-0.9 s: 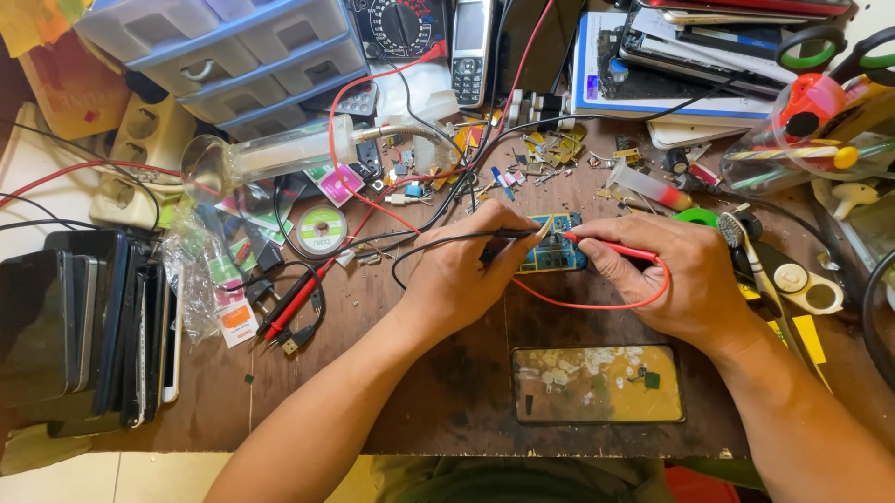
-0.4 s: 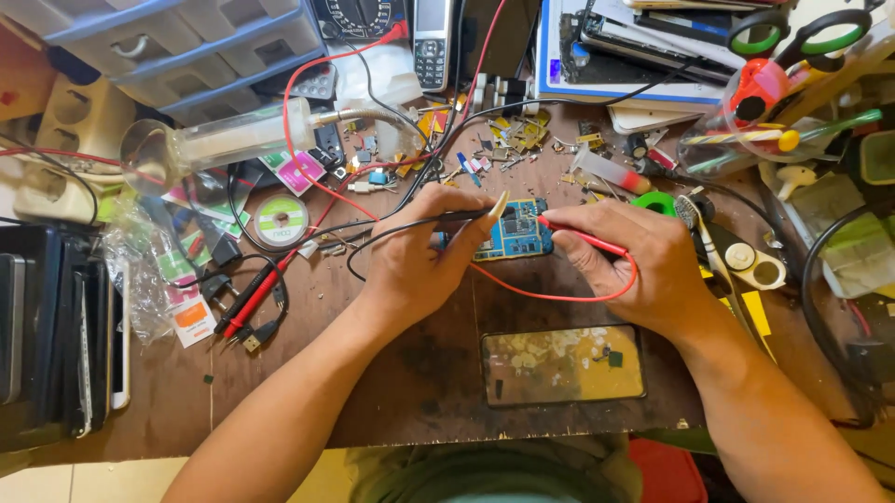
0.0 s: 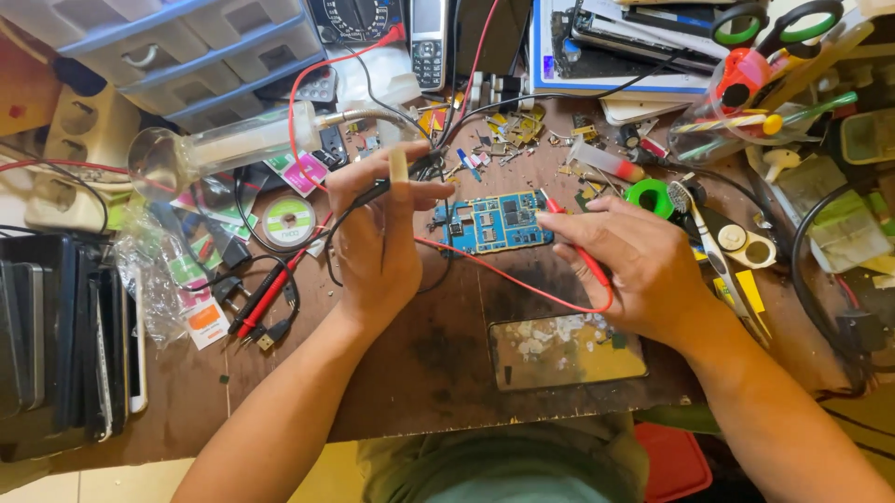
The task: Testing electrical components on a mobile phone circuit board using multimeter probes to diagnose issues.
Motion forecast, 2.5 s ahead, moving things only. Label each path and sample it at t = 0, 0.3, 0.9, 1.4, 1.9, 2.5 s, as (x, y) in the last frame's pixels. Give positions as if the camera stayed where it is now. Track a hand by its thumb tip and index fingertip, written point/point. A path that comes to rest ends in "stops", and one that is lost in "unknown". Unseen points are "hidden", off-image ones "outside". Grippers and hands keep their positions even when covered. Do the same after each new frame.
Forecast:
red multimeter probe: (582, 253) (521, 322) (482, 330) stops
black multimeter probe: (401, 177) (303, 174) (290, 166) (321, 171) (355, 175) (355, 175)
blue phone circuit board: (496, 224) (496, 224) (493, 226) (496, 229) (510, 227) (500, 202)
left hand: (397, 188)/(395, 175) (295, 180)/(303, 168) (309, 154)/(300, 159) (340, 165)/(342, 180) (446, 188)/(436, 180) (482, 209)/(465, 172)
right hand: (559, 246)/(542, 223) (489, 323)/(510, 301) (521, 242)/(513, 208) (504, 252)/(494, 195) (537, 213)/(529, 195) (542, 212)/(546, 194)

